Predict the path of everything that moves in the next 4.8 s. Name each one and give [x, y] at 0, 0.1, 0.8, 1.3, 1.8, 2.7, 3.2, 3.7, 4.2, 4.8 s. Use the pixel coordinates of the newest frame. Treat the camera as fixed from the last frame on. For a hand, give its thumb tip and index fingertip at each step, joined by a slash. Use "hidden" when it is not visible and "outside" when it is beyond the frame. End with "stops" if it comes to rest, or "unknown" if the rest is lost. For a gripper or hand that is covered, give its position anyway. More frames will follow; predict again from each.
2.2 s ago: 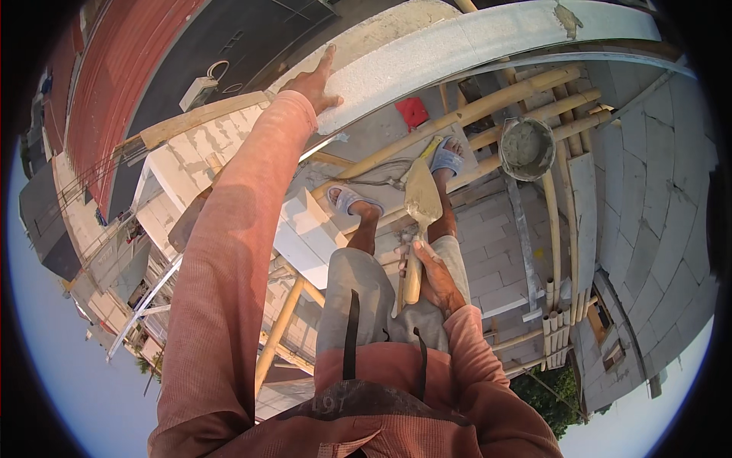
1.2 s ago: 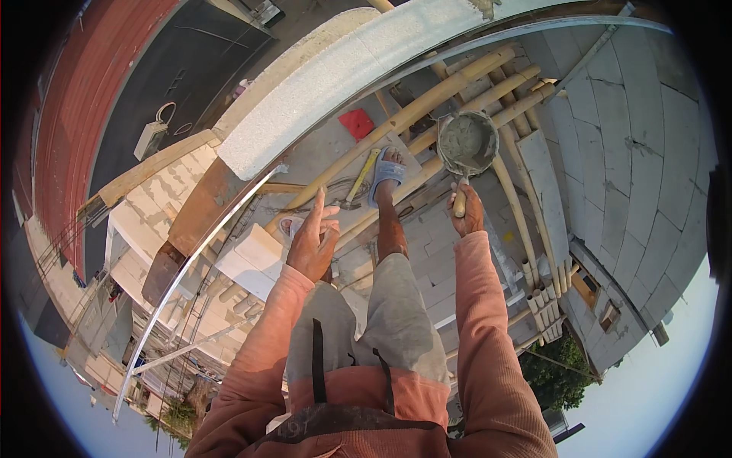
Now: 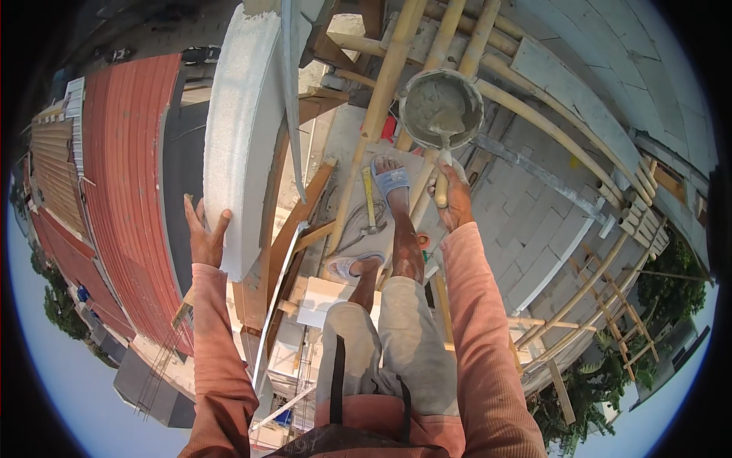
pointed trowel with wooden handle: [445, 140] [445, 138] [419, 161] [382, 259] [405, 282] [436, 121] [411, 152] [432, 150] [403, 216] [293, 308]
small mortar bucket with wire handle: [440, 110] [440, 110] [440, 110] [440, 110] [440, 110] [440, 110] [440, 110] [437, 109] [387, 199] [321, 282]
left hand: [227, 206]/[186, 192] [229, 205]/[188, 190] [225, 223]/[188, 203] [302, 262]/[260, 228] [354, 228]/[382, 207] [355, 323]/[341, 309] [397, 129]/[369, 127] [475, 107]/[457, 102] [416, 217]/[420, 202] [318, 288]/[328, 276]
right hand: [444, 159]/[440, 156] [445, 163]/[440, 159] [461, 173]/[450, 172] [455, 232]/[437, 227] [489, 288]/[447, 314] [479, 121]/[493, 122] [459, 156]/[466, 165] [489, 161]/[488, 172] [478, 220]/[488, 220] [365, 258]/[360, 237]

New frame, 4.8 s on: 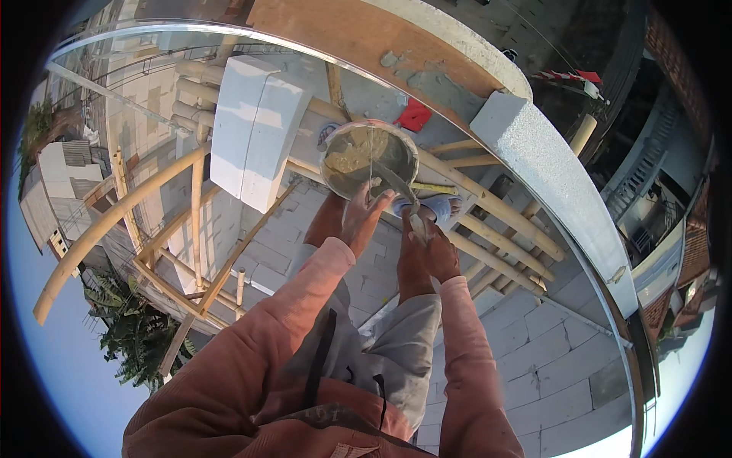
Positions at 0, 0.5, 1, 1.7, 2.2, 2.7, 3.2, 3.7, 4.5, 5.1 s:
pointed trowel with wooden handle: [404, 192] [389, 175] [366, 182] [394, 196] [394, 196] [386, 187] [390, 196] stops
left hand: [389, 187]/[384, 180] [361, 174]/[362, 167] [295, 180]/[291, 175] [260, 254]/[254, 241] [258, 260]/[253, 261] [275, 193]/[262, 162] [547, 139]/[558, 79] [533, 149]/[539, 101] [529, 148]/[539, 99] [544, 145]/[547, 62]
right hand: [413, 233]/[424, 216] [391, 200]/[406, 195] [359, 210]/[374, 195] [376, 231]/[392, 210] [373, 228]/[386, 203] [363, 190]/[380, 182] [372, 192]/[377, 186] [573, 270]/[573, 251] [582, 263]/[579, 243] [413, 210]/[415, 216]

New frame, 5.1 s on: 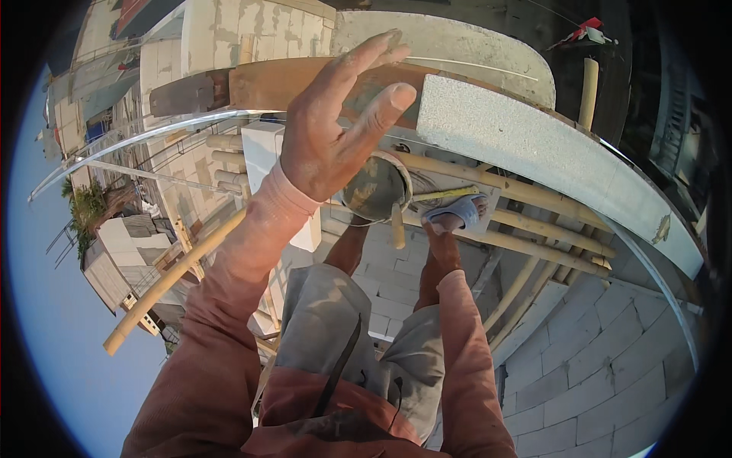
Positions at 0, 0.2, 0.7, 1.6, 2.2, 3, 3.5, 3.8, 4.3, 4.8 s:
pointed trowel with wooden handle: [395, 206] [392, 201] [386, 191] [387, 188] [380, 190] [373, 215] [354, 144] [354, 113] [382, 107] [367, 164]
left hand: [414, 112]/[382, 31] [299, 229]/[283, 198] [338, 267]/[317, 243] [351, 267]/[330, 248] stops
right hand: [426, 217]/[437, 223] [386, 221]/[406, 224] [410, 223]/[427, 212] [414, 209]/[426, 202] [402, 213]/[414, 197] [411, 229]/[421, 219] [409, 194]/[418, 168] [407, 147]/[412, 120] [422, 152]/[434, 127] [407, 200]/[421, 180]

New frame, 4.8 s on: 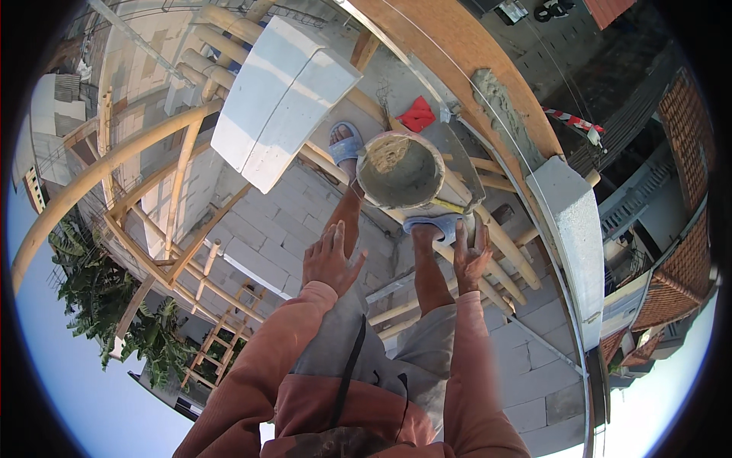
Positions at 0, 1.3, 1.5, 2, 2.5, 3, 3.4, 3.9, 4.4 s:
pointed trowel with wooden handle: [472, 183] [405, 183] [401, 190] [405, 204] [422, 187] [457, 61] [476, 78] [470, 164] [415, 179]
right hand: [460, 220]/[476, 209] [400, 199]/[412, 200] [403, 204]/[416, 205] [425, 220]/[433, 219] [449, 215]/[446, 208] [471, 121]/[494, 104] [485, 147]/[509, 131] [467, 213]/[480, 199] [412, 198]/[424, 200]

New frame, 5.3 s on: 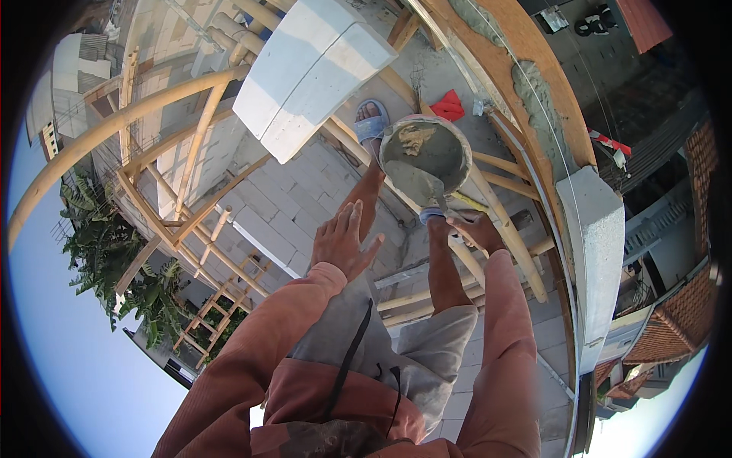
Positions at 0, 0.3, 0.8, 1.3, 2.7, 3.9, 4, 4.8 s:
pointed trowel with wooden handle: [430, 197] [432, 202] [484, 12] [463, 12] [428, 175] [539, 118] [534, 114] [530, 114]
right hand: [448, 216]/[453, 216] [460, 231]/[465, 221] [486, 65]/[497, 60] [469, 52]/[498, 39] [430, 190]/[444, 198] [515, 176]/[528, 163] [520, 159]/[544, 149] [515, 159]/[541, 149]

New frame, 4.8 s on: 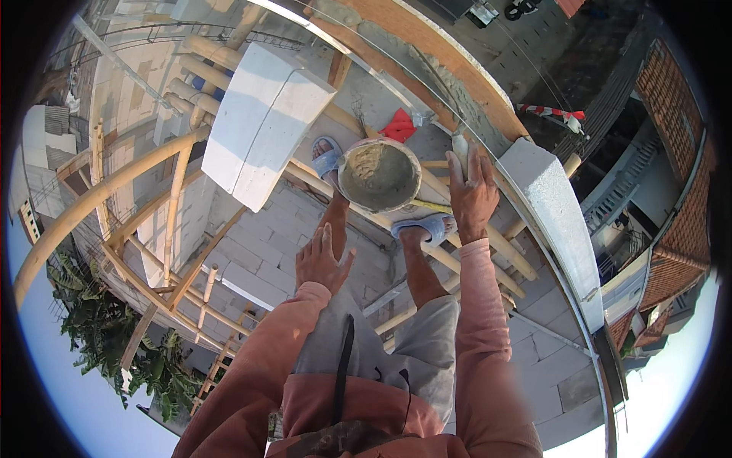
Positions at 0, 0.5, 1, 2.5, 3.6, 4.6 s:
pointed trowel with wooden handle: [454, 112] [448, 190] [405, 194] [486, 173] [458, 204] [348, 56]
right hand: [451, 155]/[471, 139] [435, 234]/[449, 222] [404, 216]/[416, 214] [458, 218]/[484, 204] [426, 234]/[430, 230] [334, 90]/[345, 95]

